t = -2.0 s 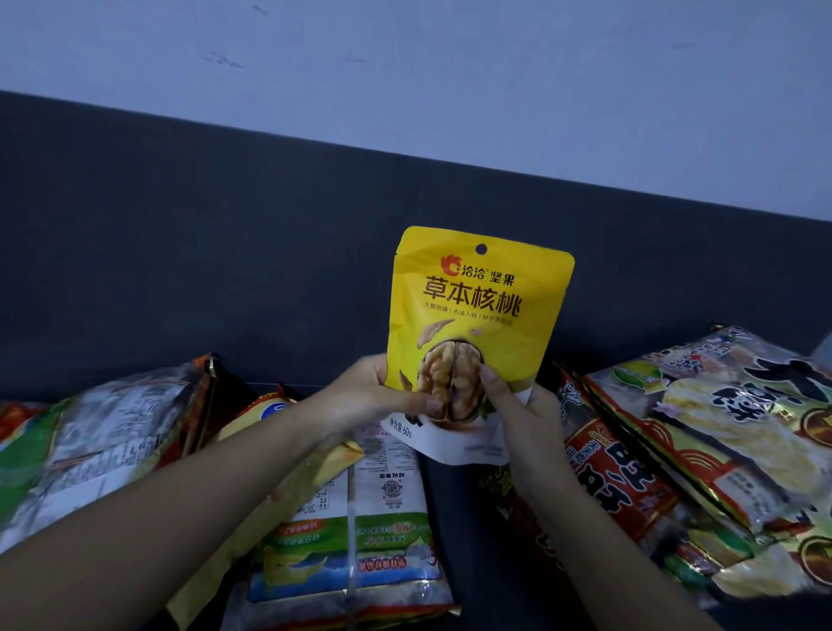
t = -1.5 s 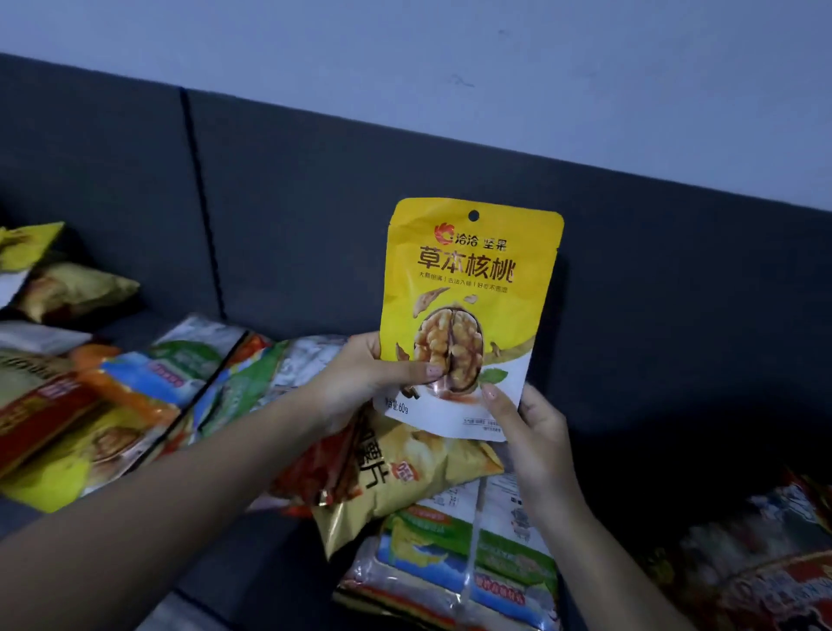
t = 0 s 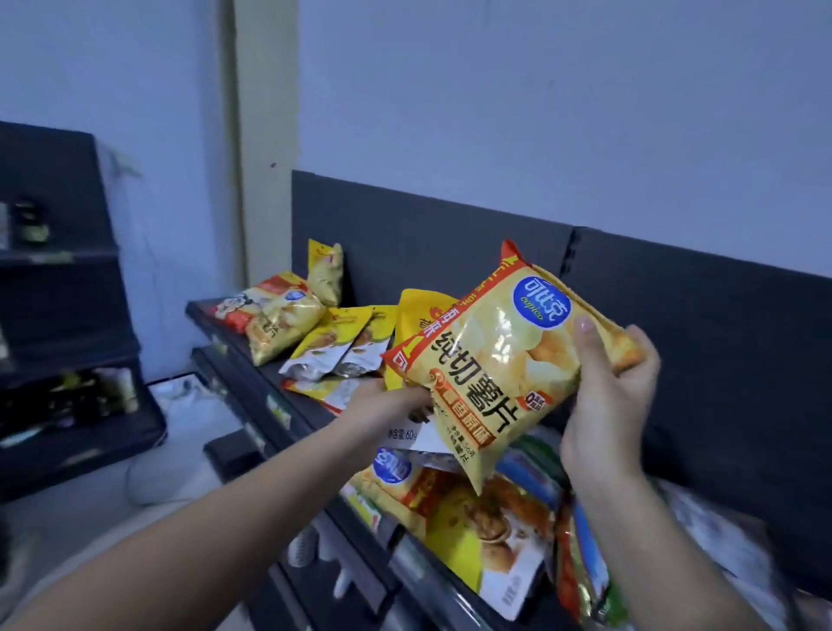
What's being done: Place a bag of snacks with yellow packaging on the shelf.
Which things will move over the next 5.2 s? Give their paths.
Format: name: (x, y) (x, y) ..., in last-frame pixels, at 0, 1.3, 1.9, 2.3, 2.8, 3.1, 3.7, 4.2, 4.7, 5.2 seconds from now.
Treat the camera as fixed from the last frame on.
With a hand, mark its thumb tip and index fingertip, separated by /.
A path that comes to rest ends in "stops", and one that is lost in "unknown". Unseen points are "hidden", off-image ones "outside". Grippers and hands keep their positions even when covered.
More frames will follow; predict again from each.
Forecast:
yellow herbal walnut pouch: (416, 364) (321, 262) (365, 270) stops
yellow Copico chip bag: (510, 358) (419, 281) (440, 302) (437, 300) (417, 315) stops
yellow Copico chip bag: (397, 488) (397, 488) (397, 488) (397, 488) (397, 488) (397, 488) (397, 488) (398, 490) (407, 466) (440, 354)
left hand: (438, 393)/(427, 403) (316, 285)/(311, 283) (360, 274)/(359, 261) (355, 261)/(345, 246) (336, 261)/(327, 242) (347, 285)/(347, 269) (390, 290)/(399, 283) (356, 418)/(417, 426) (377, 424)/(428, 409) (444, 308)/(460, 328)
right hand: (579, 317)/(617, 317) (395, 268)/(425, 257) (400, 281)/(432, 269) (389, 276)/(420, 267) (382, 283)/(413, 288) (387, 292)/(416, 292) (418, 330)/(444, 323) (414, 438)/(424, 446) (418, 412)/(426, 437) (428, 325)/(457, 333)

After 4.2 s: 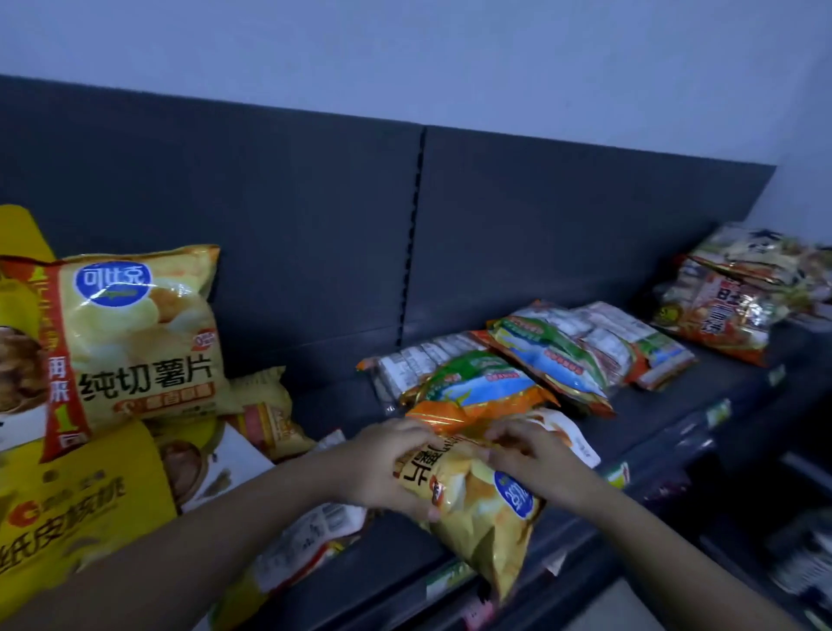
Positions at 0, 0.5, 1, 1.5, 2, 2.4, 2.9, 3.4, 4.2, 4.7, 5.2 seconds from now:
yellow Copico chip bag: (474, 507) (472, 481) (363, 353) (333, 362) (347, 376) stops
yellow and white paper-skin walnut pouch: (559, 436) (559, 436) (559, 436) (559, 436) (546, 469) (552, 473) (550, 461) (418, 395) (228, 413) (230, 417) (237, 435)
left hand: (441, 515)/(450, 442) (432, 492)/(457, 414) (309, 297)/(336, 309) (337, 331)/(289, 316) (474, 432)/(456, 383) (522, 499)/(500, 448) (564, 512)/(517, 457) (395, 374)/(337, 341) (220, 415)/(210, 406) (286, 496)/(269, 448) (446, 453)/(426, 398)
right hand: (476, 451)/(483, 446) (479, 425)/(475, 438) (389, 330)/(393, 315) (337, 386)/(334, 331) (479, 468)/(468, 426) (540, 502)/(529, 466) (550, 485)/(531, 475) (468, 375)/(457, 360) (227, 536)/(243, 428) (279, 502)/(264, 430) (468, 436)/(459, 402)

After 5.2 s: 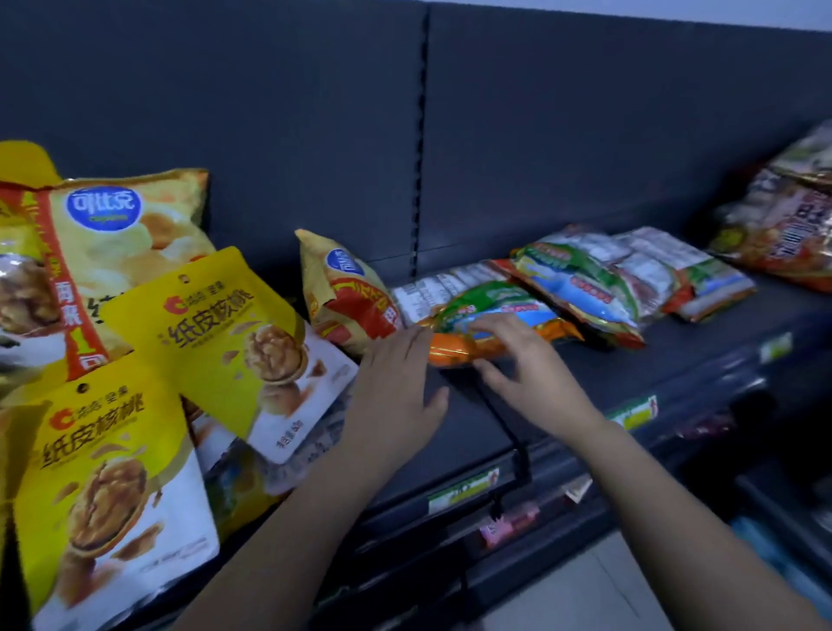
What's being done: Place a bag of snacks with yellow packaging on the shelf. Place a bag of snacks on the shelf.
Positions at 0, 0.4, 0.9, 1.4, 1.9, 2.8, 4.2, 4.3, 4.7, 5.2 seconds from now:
orange-edged Want Want senbei bag: (478, 310) (484, 310) (521, 297) (540, 254) (586, 163) (744, 224) (767, 215) stops
red-edged rice cracker bag with blue and green back: (598, 280) (598, 280) (598, 280) (598, 280) (598, 280) (598, 280) (612, 277) (612, 276) (648, 239) (778, 184)
left hand: (447, 377)/(429, 323) (467, 381)/(458, 319) (503, 343)/(487, 312) (512, 237)/(449, 206) (549, 219)/(521, 201) (736, 235)/(690, 205) (633, 274)/(609, 252) (645, 280)/(606, 250) (667, 260)/(640, 207) (784, 195)/(730, 160)
right hand: (473, 362)/(465, 328) (532, 359)/(534, 302) (563, 326)/(569, 273) (589, 217)/(587, 208) (666, 100)/(668, 100) (765, 203)/(771, 198) (646, 251)/(646, 240) (646, 253)/(642, 238) (691, 228)/(692, 203) (801, 173)/(816, 149)

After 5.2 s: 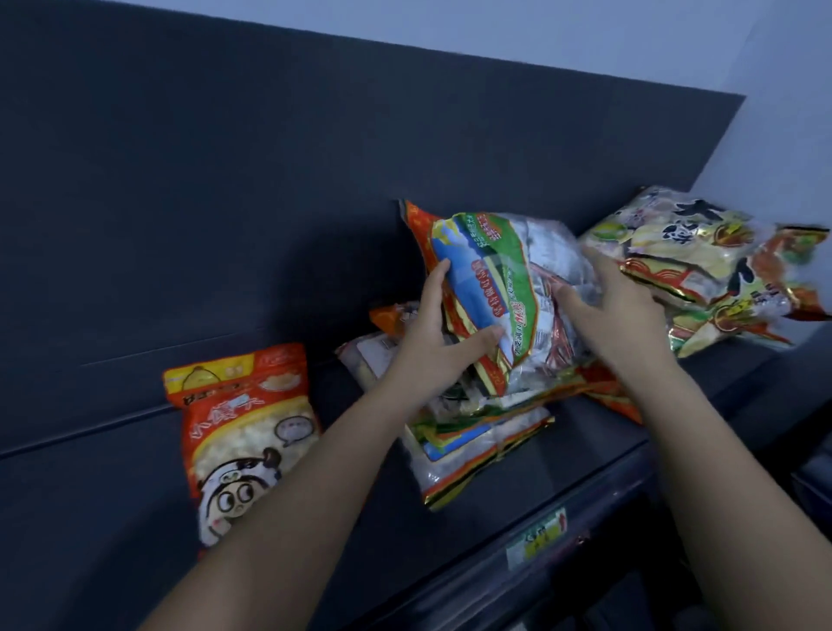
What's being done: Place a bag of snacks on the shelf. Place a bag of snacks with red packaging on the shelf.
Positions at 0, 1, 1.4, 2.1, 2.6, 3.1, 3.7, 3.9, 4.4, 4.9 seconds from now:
red-edged rice cracker bag with blue and green back: (514, 299) (498, 322) stops
red mini bun bag with cow-costume boy: (247, 442) (238, 468) (229, 462) (178, 476) outside outside outside outside outside outside
left hand: (505, 326)/(450, 256) (286, 359)/(241, 331) (202, 476)/(145, 446) (196, 525)/(157, 461) outside outside outside outside unknown
right hand: (553, 281)/(582, 242) (342, 322)/(350, 282) (268, 439)/(289, 401) (238, 487)/(238, 441) outside outside outside outside unknown

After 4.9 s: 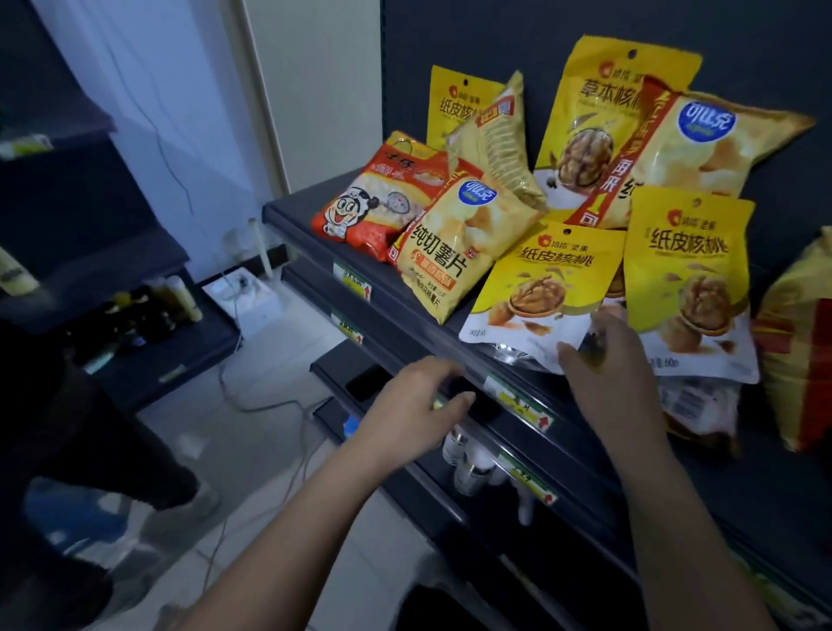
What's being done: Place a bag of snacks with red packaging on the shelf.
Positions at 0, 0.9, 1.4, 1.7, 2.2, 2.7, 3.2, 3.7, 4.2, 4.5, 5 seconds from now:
red mini bun bag with cow-costume boy: (383, 198) (383, 198) (386, 194) (385, 198) (365, 189) (385, 107) (726, 212) outside outside outside outside
left hand: (472, 387)/(466, 361) (454, 181)/(463, 174) (378, 185)/(365, 184) (373, 176)/(370, 193) (358, 186)/(359, 182) (369, 101)/(374, 98) (695, 220)/(716, 167) outside outside outside outside
right hand: (559, 342)/(587, 309) (511, 206)/(519, 186) (361, 186)/(406, 167) (376, 203)/(415, 190) (361, 190)/(380, 179) (371, 128)/(403, 110) (699, 240)/(808, 244) outside outside outside outside

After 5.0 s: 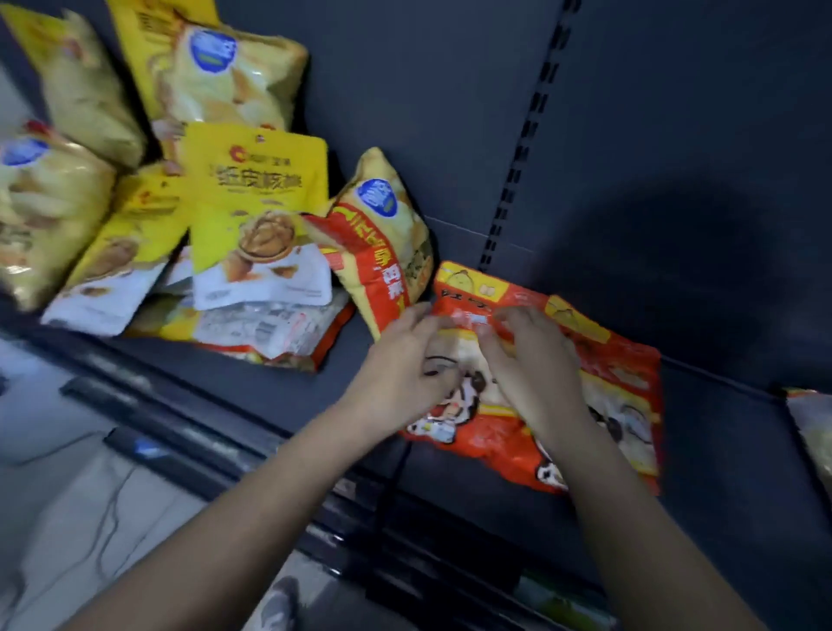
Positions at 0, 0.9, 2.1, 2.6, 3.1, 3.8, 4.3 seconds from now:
red mini bun bag with bee-costume boy: outside outside (6, 162) outside outside (173, 238) (424, 414)
left hand: (463, 363)/(455, 314) outside outside outside outside (49, 204)/(98, 134) (351, 414)/(381, 294)
right hand: (480, 322)/(488, 314) outside (1, 140)/(39, 125) outside outside (106, 233)/(219, 202) (378, 447)/(524, 427)

